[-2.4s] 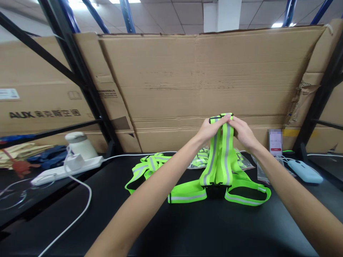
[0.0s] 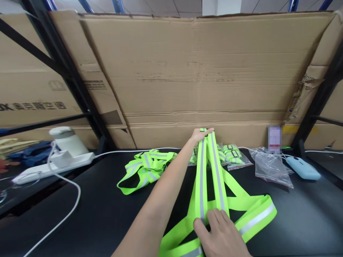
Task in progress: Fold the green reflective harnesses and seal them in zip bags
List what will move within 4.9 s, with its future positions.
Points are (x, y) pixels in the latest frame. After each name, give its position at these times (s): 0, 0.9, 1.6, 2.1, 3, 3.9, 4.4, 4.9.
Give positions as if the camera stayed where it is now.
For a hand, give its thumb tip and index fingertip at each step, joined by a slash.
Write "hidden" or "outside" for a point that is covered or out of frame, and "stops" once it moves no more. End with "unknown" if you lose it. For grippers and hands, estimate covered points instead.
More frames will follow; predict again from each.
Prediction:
green reflective harness: (211, 200) (208, 196) (204, 195) (205, 191) (204, 196) (206, 191) (207, 191) (204, 191)
left hand: (214, 130)/(209, 133) (204, 149)/(198, 147) (160, 229)/(147, 226) (153, 226)/(161, 203) (163, 209)/(173, 189) (228, 233)/(231, 211) (210, 215)/(216, 207) outside/(201, 247)
right hand: (188, 249)/(197, 226) (212, 231)/(211, 205) (260, 218)/(271, 218) (260, 200)/(265, 198) (255, 206)/(252, 205) (236, 205)/(233, 213) (212, 231)/(199, 228) (203, 233)/(198, 223)

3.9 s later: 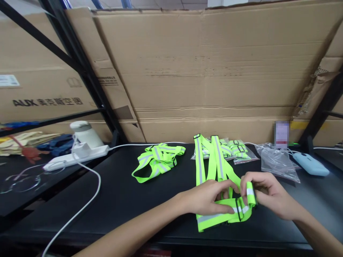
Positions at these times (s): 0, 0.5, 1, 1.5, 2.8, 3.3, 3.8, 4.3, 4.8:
green reflective harness: (215, 180) (216, 180) (213, 180) (213, 184) (217, 188) (218, 188) (217, 182) (216, 173) (215, 172)
left hand: (236, 217)/(238, 199) (219, 201)/(225, 194) (209, 243)/(211, 227) (205, 215)/(212, 211) (214, 196)/(213, 196) (215, 194)/(215, 201) (214, 205)/(216, 197) (215, 177)/(200, 177) (214, 178)/(209, 178)
right hand: (244, 192)/(242, 198) (221, 214)/(209, 211) (212, 216)/(208, 207) (229, 230)/(221, 211) (228, 193)/(231, 201) (225, 228)/(220, 202) (224, 201)/(223, 198) (219, 170)/(228, 180) (221, 171)/(222, 172)

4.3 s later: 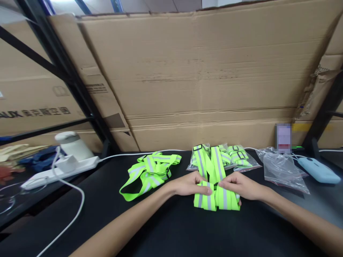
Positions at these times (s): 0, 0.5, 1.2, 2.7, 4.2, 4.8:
left hand: (213, 194)/(197, 193) (213, 193)/(207, 194) (211, 188)/(210, 188) (199, 188)/(202, 185) (194, 168)/(193, 166) (196, 169)/(195, 161)
right hand: (218, 184)/(229, 194) (220, 184)/(222, 185) (221, 218)/(218, 190) (224, 202)/(215, 192) (219, 188)/(217, 186) (220, 217)/(211, 187)

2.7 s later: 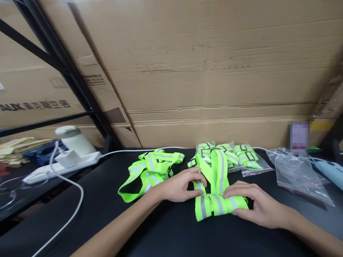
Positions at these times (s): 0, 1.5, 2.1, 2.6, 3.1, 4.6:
green reflective harness: (219, 196) (218, 197) (216, 194) (212, 201) (221, 203) (238, 209)
left hand: (204, 193)/(208, 188) (199, 170)/(198, 167) (201, 171)/(200, 162) (208, 180)/(208, 173) (214, 202)/(215, 186) (227, 230)/(228, 207)
right hand: (234, 212)/(222, 199) (227, 195)/(224, 191) (228, 228)/(218, 192) (232, 223)/(214, 200) (234, 212)/(223, 198) (236, 192)/(236, 187)

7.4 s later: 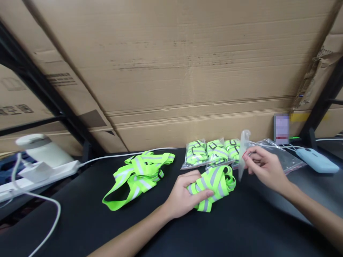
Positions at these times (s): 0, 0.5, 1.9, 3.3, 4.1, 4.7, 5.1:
green reflective harness: (213, 186) (216, 192) (211, 181) stops
clear zip bag: (245, 152) (237, 157) (242, 165) (224, 148) (222, 154) (223, 160) (221, 168)
left hand: (213, 190)/(205, 194) (218, 197)/(209, 199) (210, 185)/(209, 176) (212, 183)/(210, 171) (210, 180)/(206, 172) (210, 177)/(199, 180) (207, 174)/(198, 180)
right hand: (244, 157)/(245, 157) (233, 168)/(235, 171) (232, 182)/(225, 178) (228, 181)/(226, 173) (229, 184)/(228, 191) (223, 175)/(226, 188) (215, 191)/(210, 192)

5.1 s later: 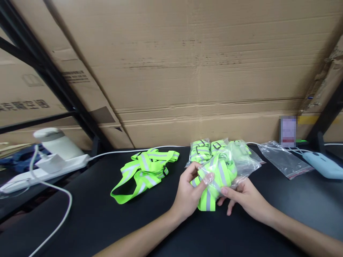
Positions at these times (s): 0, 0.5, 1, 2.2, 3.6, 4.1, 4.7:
green reflective harness: (215, 181) (221, 175) (220, 168) (221, 170) (220, 164) (219, 159) (218, 156)
clear zip bag: (229, 167) (224, 162) (221, 163) (220, 172) (220, 167) (219, 163) (219, 159)
left hand: (213, 173)/(203, 179) (217, 187)/(212, 172) (220, 185)/(209, 172) (221, 190)/(210, 163) (214, 182)/(215, 168) (210, 176)/(212, 169) (206, 176)/(214, 166)
right hand: (220, 190)/(215, 192) (225, 175)/(222, 175) (225, 190)/(231, 169) (227, 193)/(230, 186) (237, 173)/(235, 172) (235, 176)/(230, 172) (238, 176)/(229, 163)

